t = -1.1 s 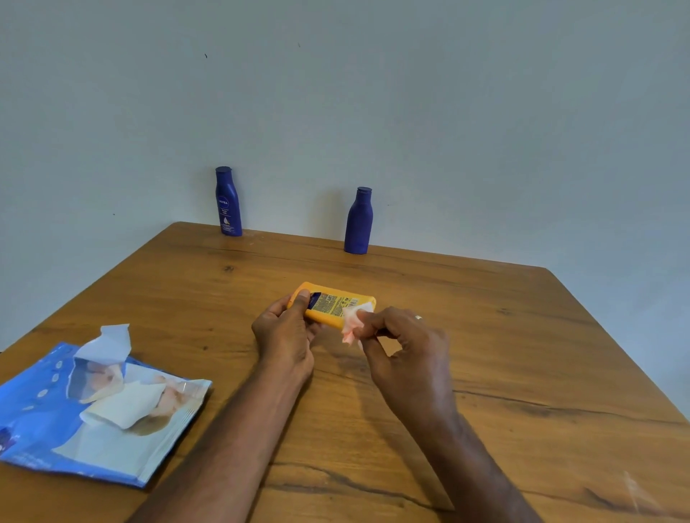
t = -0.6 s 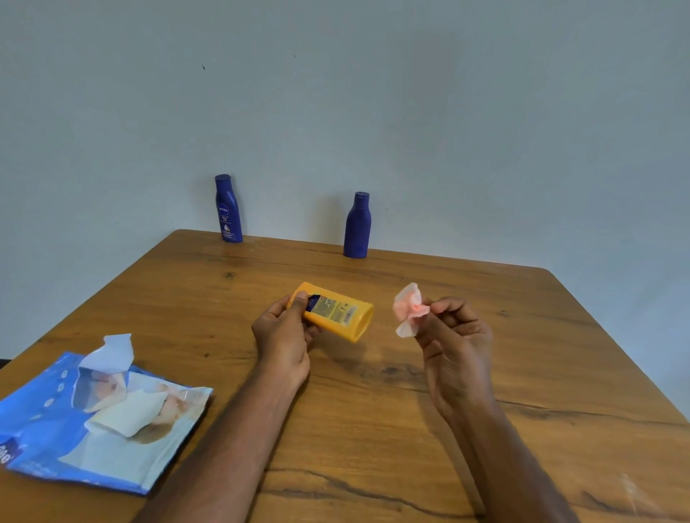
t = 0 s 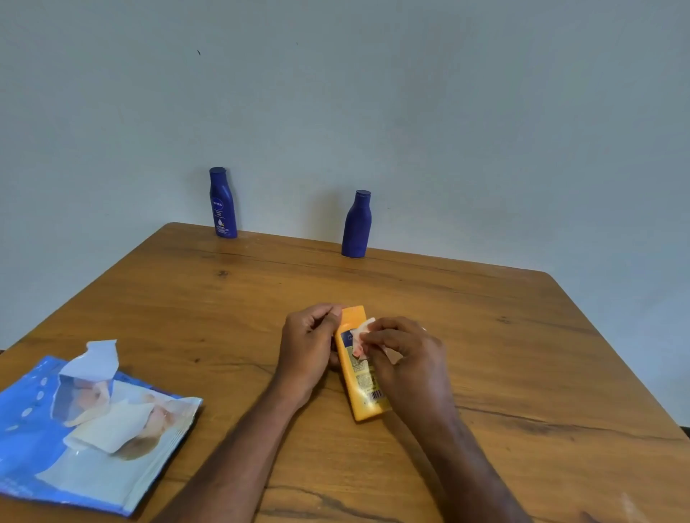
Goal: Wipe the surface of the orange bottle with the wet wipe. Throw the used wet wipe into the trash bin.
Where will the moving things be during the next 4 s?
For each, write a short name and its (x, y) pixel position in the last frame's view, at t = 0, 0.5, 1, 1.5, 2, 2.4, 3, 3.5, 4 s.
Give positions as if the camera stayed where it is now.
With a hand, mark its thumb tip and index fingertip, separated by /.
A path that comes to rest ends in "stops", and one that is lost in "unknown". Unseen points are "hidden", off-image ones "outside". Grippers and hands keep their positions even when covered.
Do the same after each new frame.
orange bottle: (361, 363) (376, 362) (388, 363) (400, 364) (440, 303) (496, 254) (507, 238) stops
crumpled pink-stained wet wipe: (360, 338) (375, 319) (366, 313) (414, 317) (465, 313) (534, 285) (530, 276) (528, 277) (477, 281)
left hand: (335, 309)/(351, 309) (366, 332)/(365, 306) (376, 343)/(382, 324) (376, 340)/(371, 311) (418, 286)/(417, 259) (478, 244)/(484, 226) (494, 230)/(494, 216) (484, 239)/(479, 223) (447, 275)/(449, 273)
right hand: (368, 346)/(361, 333) (386, 329)/(380, 312) (370, 339)/(358, 324) (426, 320)/(419, 305) (478, 317)/(472, 305) (548, 286)/(534, 285) (542, 273)/(533, 270) (543, 273)/(534, 268) (493, 276)/(484, 256)

